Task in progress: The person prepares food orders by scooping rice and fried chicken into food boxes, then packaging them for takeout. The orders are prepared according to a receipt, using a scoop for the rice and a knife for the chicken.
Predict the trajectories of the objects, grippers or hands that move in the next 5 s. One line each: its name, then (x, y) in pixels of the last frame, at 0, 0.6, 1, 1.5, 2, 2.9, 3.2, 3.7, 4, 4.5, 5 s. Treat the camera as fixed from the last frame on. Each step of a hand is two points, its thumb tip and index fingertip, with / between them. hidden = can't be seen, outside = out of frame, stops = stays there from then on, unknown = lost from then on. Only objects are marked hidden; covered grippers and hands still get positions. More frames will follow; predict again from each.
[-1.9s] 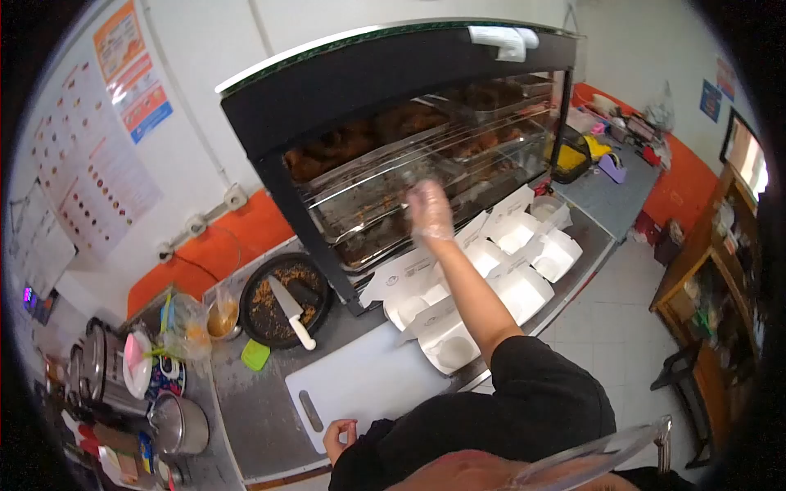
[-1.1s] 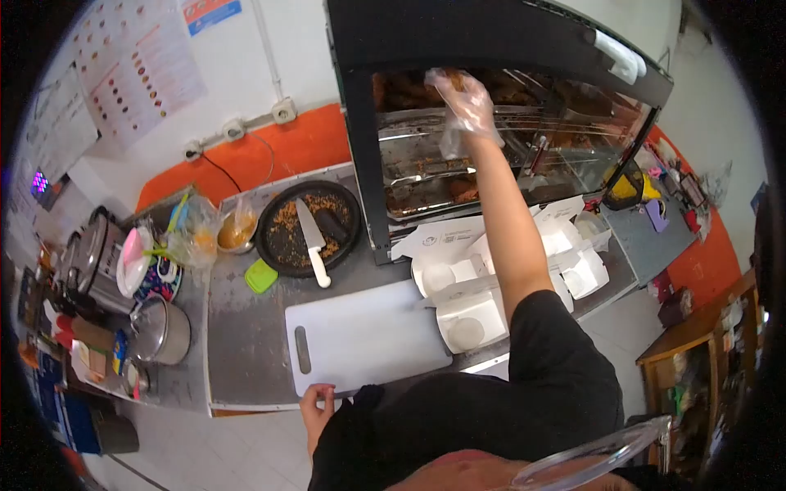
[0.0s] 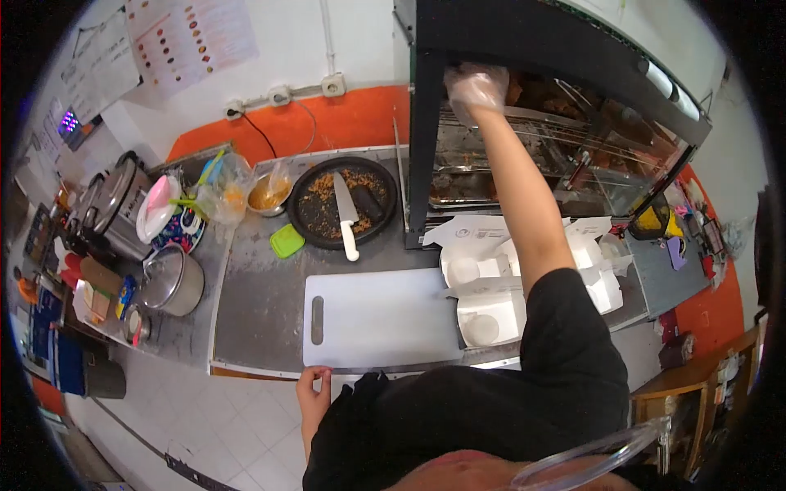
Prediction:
large knife with white handle: (346, 216) (346, 216) (346, 216) (345, 215) (372, 281) (413, 344) (418, 345) (416, 343) (410, 353) (406, 348) (426, 311)
fried chicken fillet: hidden (481, 136) (408, 224) (390, 332) stops
left hand: (327, 372)/(327, 372) (331, 365)/(331, 365) (336, 358)/(336, 359) (321, 380)/(322, 380) (332, 340)/(330, 336) (384, 284)/(382, 271) (400, 286)/(400, 271) (391, 278)/(387, 261) (383, 293)/(378, 276) (371, 289)/(365, 272) (329, 348)/(320, 335)
right hand: (446, 66)/(465, 50) (501, 154)/(516, 130) (427, 241)/(420, 236) (342, 258)/(348, 241) (387, 306)/(396, 281) (422, 352)/(434, 359) (429, 355)/(436, 361) (427, 350)/(441, 356) (423, 358)/(429, 361) (418, 353)/(430, 357) (377, 342)/(380, 320)

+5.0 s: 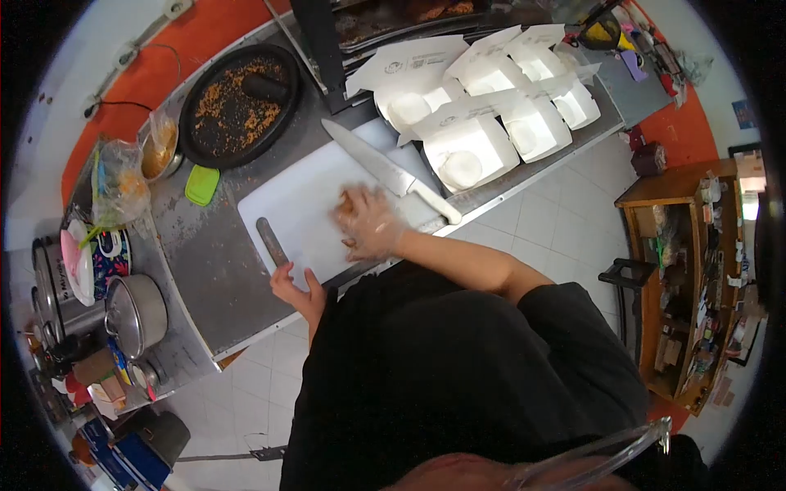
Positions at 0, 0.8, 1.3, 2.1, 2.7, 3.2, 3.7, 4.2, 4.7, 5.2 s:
large knife with white handle: (393, 176) (393, 176) (393, 176) (393, 176) (376, 207) (374, 220) (398, 207) (382, 235) (366, 245) (387, 172)
fried chicken fillet: (351, 214) (484, 125) (488, 154) stops
left hand: (304, 273)/(287, 265) (299, 245)/(289, 236) (291, 275)/(284, 272) (279, 255)/(276, 250) (326, 152)/(322, 143) (351, 161)/(347, 142) (366, 139)/(360, 118) (349, 173)/(342, 151) (336, 191)/(327, 170) (287, 227)/(269, 215)
right hand: (351, 236)/(342, 209) (496, 103)/(499, 92) unknown

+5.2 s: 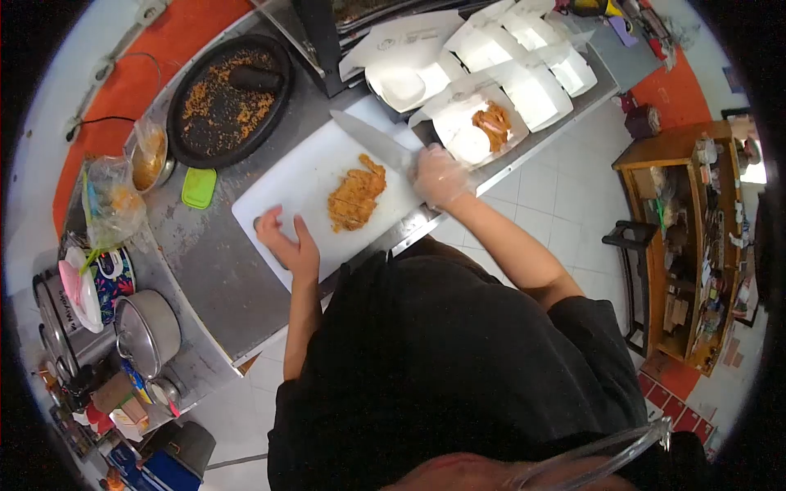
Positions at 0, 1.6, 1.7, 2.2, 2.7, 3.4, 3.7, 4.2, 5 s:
large knife with white handle: (393, 151) (409, 161) (409, 161) (409, 161) (402, 158) (382, 215) (384, 205) (388, 199) (399, 180)
left hand: (297, 219)/(277, 209) (282, 280)/(270, 278) (278, 284)/(268, 282) (264, 244)/(251, 241) (274, 247)/(269, 242) (349, 155)/(343, 138) (345, 146)/(335, 128) (350, 140)/(339, 121) (352, 126)/(342, 107)

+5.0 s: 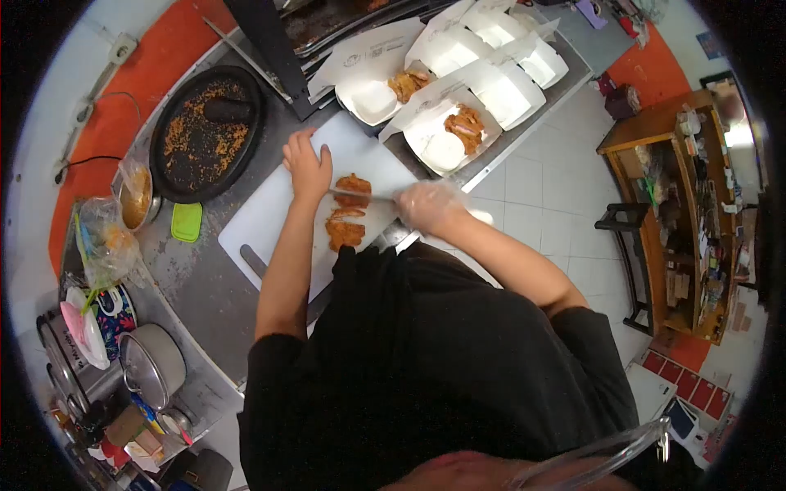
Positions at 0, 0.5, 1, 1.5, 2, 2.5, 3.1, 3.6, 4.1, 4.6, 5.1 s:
large knife with white handle: (375, 196) (362, 229) (338, 223) (313, 230) (328, 190) (344, 232) (344, 234) (336, 226) (333, 225) (346, 155) (366, 160)
fried chicken fillet: (349, 212) (349, 212) (349, 212) (349, 212) (332, 218) (308, 208) (308, 208) (308, 208) (308, 208) (308, 208) (295, 214)
left hand: (324, 148)/(313, 131) (310, 182)/(295, 165) (275, 191)/(257, 179) (261, 262)/(244, 258) (340, 257)/(325, 248) (291, 188)/(278, 180) (311, 177)/(300, 162) (303, 173)/(290, 160) (298, 172)/(284, 160) (247, 230)/(231, 226) (240, 290)/(233, 288)
right hand: (405, 210)/(408, 211) (400, 232)/(401, 229) (358, 233)/(372, 225) (351, 253)/(356, 233) (353, 228)/(360, 207) (368, 244)/(382, 242) (374, 247)/(378, 243) (365, 243)/(370, 238) (360, 236)/(368, 232) (367, 175)/(381, 172) (306, 231)/(300, 209)

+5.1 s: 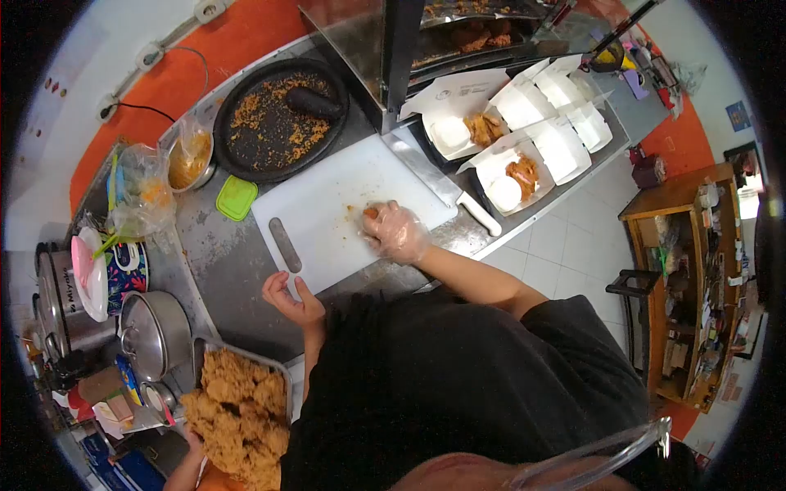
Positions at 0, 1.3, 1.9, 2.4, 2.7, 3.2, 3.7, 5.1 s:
fried chicken fillet: (373, 218) (568, 149) stops
tied plastic takeout bag with receipt: hidden hidden (705, 198) (705, 198) (705, 198) (705, 198) (711, 205) (739, 216)
left hand: (294, 279)/(287, 276) (610, 221)/(611, 217) (620, 202)/(616, 200) (676, 212)/(674, 212) (703, 205)/(703, 201) (710, 191)/(706, 190) (719, 206)/(716, 204) (739, 199)/(741, 201)
right hand: (371, 239)/(369, 216) (642, 220)/(637, 217) (620, 331)/(617, 332) (677, 282)/(674, 284) (710, 245)/(709, 246) (712, 233)/(709, 232) (708, 221)/(705, 220) (732, 221)/(739, 216)

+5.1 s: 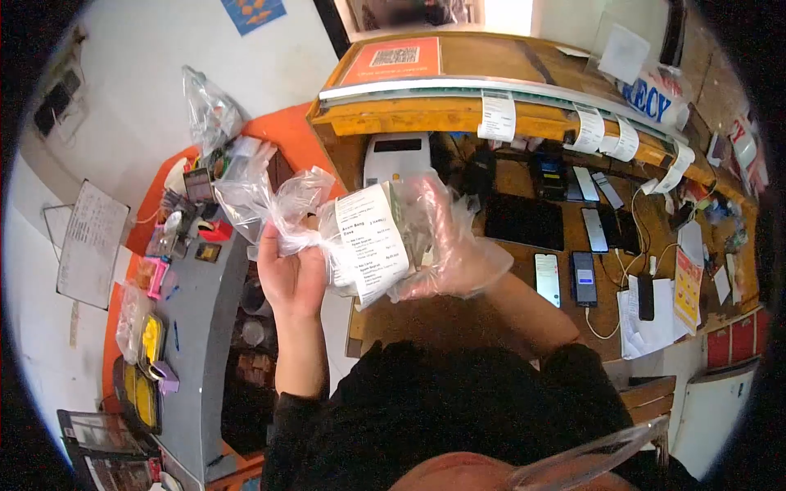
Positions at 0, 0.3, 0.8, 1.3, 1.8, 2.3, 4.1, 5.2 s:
tied plastic takeout bag with receipt: (381, 239) (370, 137) (384, 32) (285, 94) hidden hidden hidden hidden
left hand: (272, 223)/(290, 196) (258, 104)/(289, 78) (337, 333)/(320, 325) (372, 480)/(377, 483) outside outside outside outside
right hand: (402, 292)/(423, 180) (385, 199)/(403, 93) (385, 47)/(426, 13) (299, 248)/(305, 215) (221, 466)/(218, 458) outside outside outside

